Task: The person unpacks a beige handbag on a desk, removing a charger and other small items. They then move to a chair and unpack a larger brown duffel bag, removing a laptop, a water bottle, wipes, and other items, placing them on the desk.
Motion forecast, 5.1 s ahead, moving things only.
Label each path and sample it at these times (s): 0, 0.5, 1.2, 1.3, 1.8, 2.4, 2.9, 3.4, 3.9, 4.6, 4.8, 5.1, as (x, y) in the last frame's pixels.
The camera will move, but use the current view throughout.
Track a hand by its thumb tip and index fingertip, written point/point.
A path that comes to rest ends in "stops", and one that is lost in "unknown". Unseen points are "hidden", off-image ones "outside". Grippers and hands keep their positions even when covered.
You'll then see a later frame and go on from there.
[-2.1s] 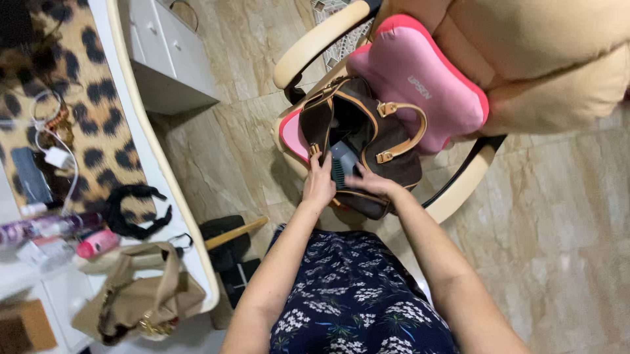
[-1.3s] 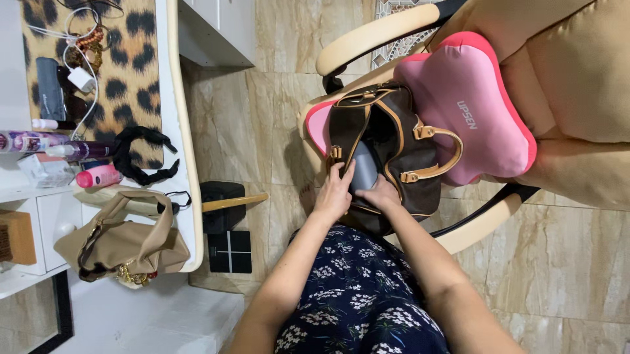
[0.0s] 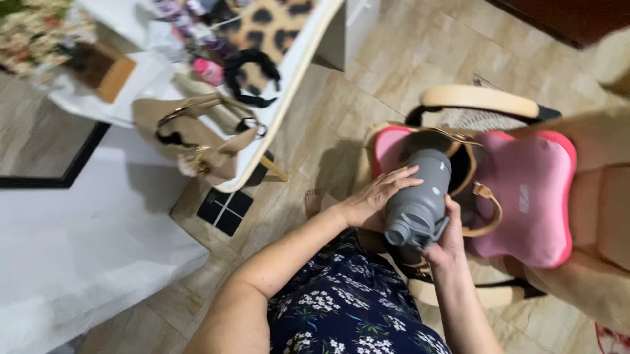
large gray water bottle: (419, 197) (284, 94) outside outside (228, 14) stops
left hand: (400, 229)/(419, 180) (281, 125)/(253, 59) outside outside outside (408, 211)/(431, 210) (407, 204)/(410, 205) (412, 208)/(422, 209) (414, 210)/(424, 212) (410, 213)/(426, 212) stops
right hand: (448, 195)/(415, 191) (305, 74)/(277, 95) (246, 77)/(240, 77) (253, 78)/(246, 77) (313, 116)/(309, 113) (400, 209)/(405, 203) (443, 222)/(465, 216) (447, 210)/(464, 202) (445, 212)/(463, 200) (461, 210)/(469, 201) (452, 207)/(464, 199) (440, 215)/(453, 206)

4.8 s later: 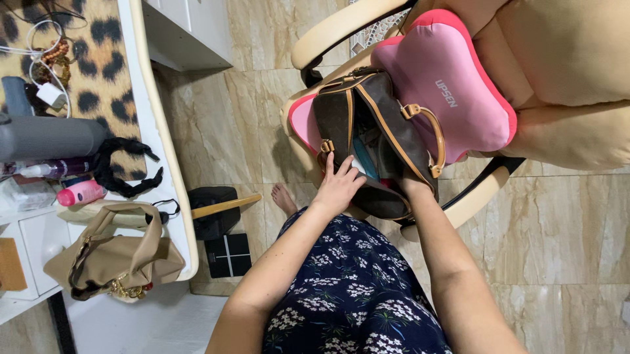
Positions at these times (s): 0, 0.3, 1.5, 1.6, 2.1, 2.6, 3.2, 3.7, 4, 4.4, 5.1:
brown duffel bag with tan trim: (374, 144) (373, 146) (350, 145) (350, 145) (350, 145) (350, 145) (350, 145) (370, 142) stops
translucent blue spray bottle: hidden hidden (112, 197) (58, 205) (28, 238) (47, 233) (38, 238) stops
left hand: (349, 190)/(362, 178) (348, 191)/(360, 178) (62, 223)/(43, 212) (1, 238)/outside outside (8, 246)/outside (224, 170)/(227, 155) (362, 192)/(379, 183) (362, 187)/(364, 185) (361, 192)/(361, 194) (357, 193)/(360, 196)
right hand: (389, 148)/(396, 132) (387, 159)/(394, 142) (97, 234)/(60, 195) (72, 231)/(47, 199) (65, 259)/(52, 253) (80, 239)/(71, 232) (242, 151)/(241, 137) (386, 191)/(398, 175) (397, 178)/(409, 162) (393, 174)/(393, 162) (379, 167)/(388, 161)

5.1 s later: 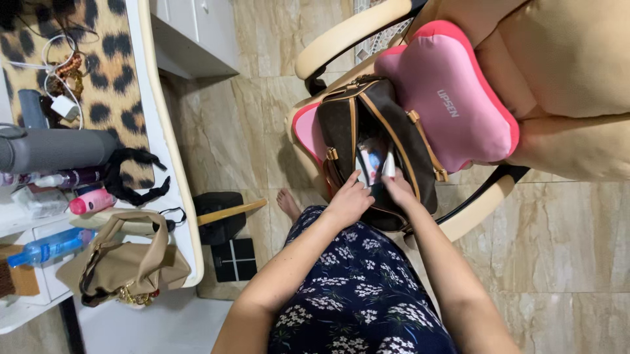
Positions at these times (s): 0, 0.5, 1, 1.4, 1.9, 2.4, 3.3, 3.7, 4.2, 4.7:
brown duffel bag with tan trim: (376, 153) (364, 157) (364, 157) (364, 157) (364, 157) (364, 157) (364, 157) (379, 154) stops
red and white lotion bottle: (388, 167) (372, 160) (121, 176) outside (22, 203) (18, 214) stops
left hand: (362, 203)/(365, 205) (356, 180)/(345, 162) (122, 184)/(120, 171) outside (30, 206)/(11, 210) outside (221, 174)/(218, 154) (352, 193)/(369, 184) (347, 191)/(343, 192) (351, 192)/(352, 195)
right hand: (384, 176)/(394, 169) (401, 205)/(381, 190) (232, 208)/(223, 186) (169, 216)/(163, 204) (156, 220)/(150, 208) (159, 216)/(154, 206) (269, 179)/(266, 165) (384, 202)/(408, 184) (370, 186)/(373, 175) (377, 177)/(390, 160)

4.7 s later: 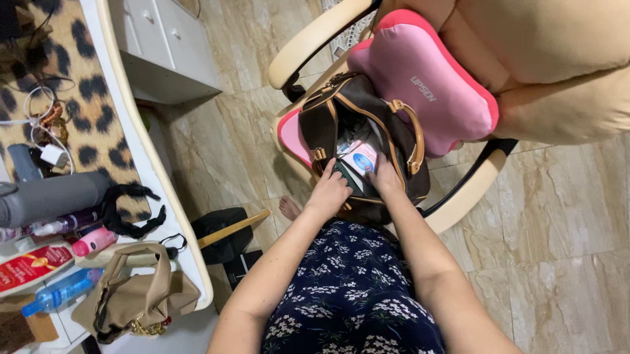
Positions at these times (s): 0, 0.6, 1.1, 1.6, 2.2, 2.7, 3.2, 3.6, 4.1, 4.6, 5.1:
brown duffel bag with tan trim: (363, 148) (363, 146) (364, 145) (361, 148) (307, 160) (307, 160) (307, 160) (307, 160) (307, 160) (356, 152) (361, 149)
pink and teal wipe packs: (361, 159) (357, 162) (359, 168) (359, 167) (279, 182) (143, 197) (107, 149) stops
left hand: (342, 193)/(344, 196) (344, 191)/(346, 193) (345, 191)/(349, 192) (339, 195)/(348, 193) (261, 177)/(277, 162) (131, 211)/(138, 188) (117, 247)/(101, 238) (115, 242)/(104, 232) (232, 196)/(235, 183) (347, 198)/(353, 188) (332, 190)/(335, 189)
right hand: (368, 172)/(378, 154) (357, 174)/(374, 155) (360, 174)/(375, 164) (365, 174)/(372, 168) (292, 193)/(307, 186) (167, 189)/(171, 175) (116, 138)/(126, 126) (129, 149)/(120, 123) (312, 122)/(311, 112) (369, 185)/(391, 164) (348, 188)/(350, 177)

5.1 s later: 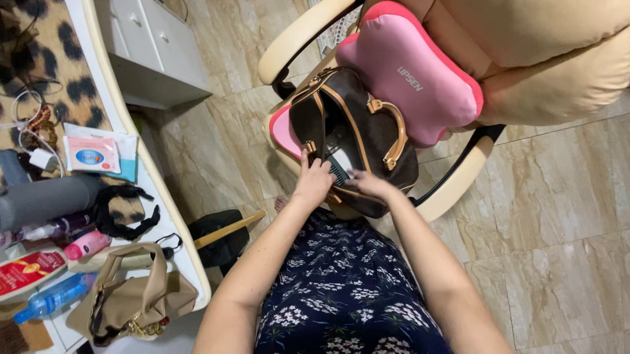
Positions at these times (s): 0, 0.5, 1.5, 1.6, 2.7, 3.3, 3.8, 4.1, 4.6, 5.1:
thin-framed eyeglasses: hidden (334, 150) (266, 142) (241, 164) (137, 207) (130, 207) stops
small blue bottle with orange cap: hidden hidden hidden hidden hidden hidden hidden (360, 140) (352, 145) (276, 148)
left hand: (327, 181)/(330, 181) (324, 184)/(331, 181) (250, 163)/(257, 140) (223, 181)/(234, 162) (129, 240)/(98, 238) (268, 186)/(265, 168) (320, 173)/(322, 165) (320, 173)/(324, 164) (317, 179)/(330, 161) (282, 161)/(256, 127)
right hand: (343, 180)/(344, 169) (325, 152)/(333, 137) (256, 161)/(248, 139) (229, 171)/(221, 154) (141, 218)/(119, 204) (299, 152)/(296, 144) (351, 165)/(351, 160) (369, 144)/(376, 139) (348, 151)/(359, 148) (295, 157)/(282, 131)

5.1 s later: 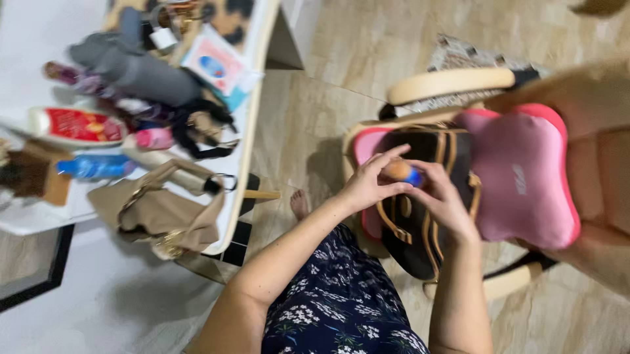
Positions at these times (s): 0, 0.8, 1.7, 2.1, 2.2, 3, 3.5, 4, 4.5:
brown duffel bag with tan trim: (425, 202) (425, 202) (425, 202) (438, 189) (438, 192) (431, 193) (429, 193) (430, 192) (434, 191)
small blue bottle with orange cap: (404, 173) hidden (203, 88) stops
left hand: (408, 190)/(406, 148) (211, 100)/(216, 88) (397, 198)/(414, 185) (432, 207)/(451, 199) (432, 205)/(451, 197) (405, 193)/(412, 194) (407, 199)/(419, 199) (408, 198)/(419, 197) (425, 200)/(442, 184)
right hand: (410, 189)/(414, 162) (269, 150)/(269, 132) (409, 218)/(407, 203) (434, 207)/(448, 199) (440, 211)/(460, 205) (453, 201)/(460, 200) (414, 204)/(415, 210) (431, 199)/(448, 187) (462, 216)/(462, 208)

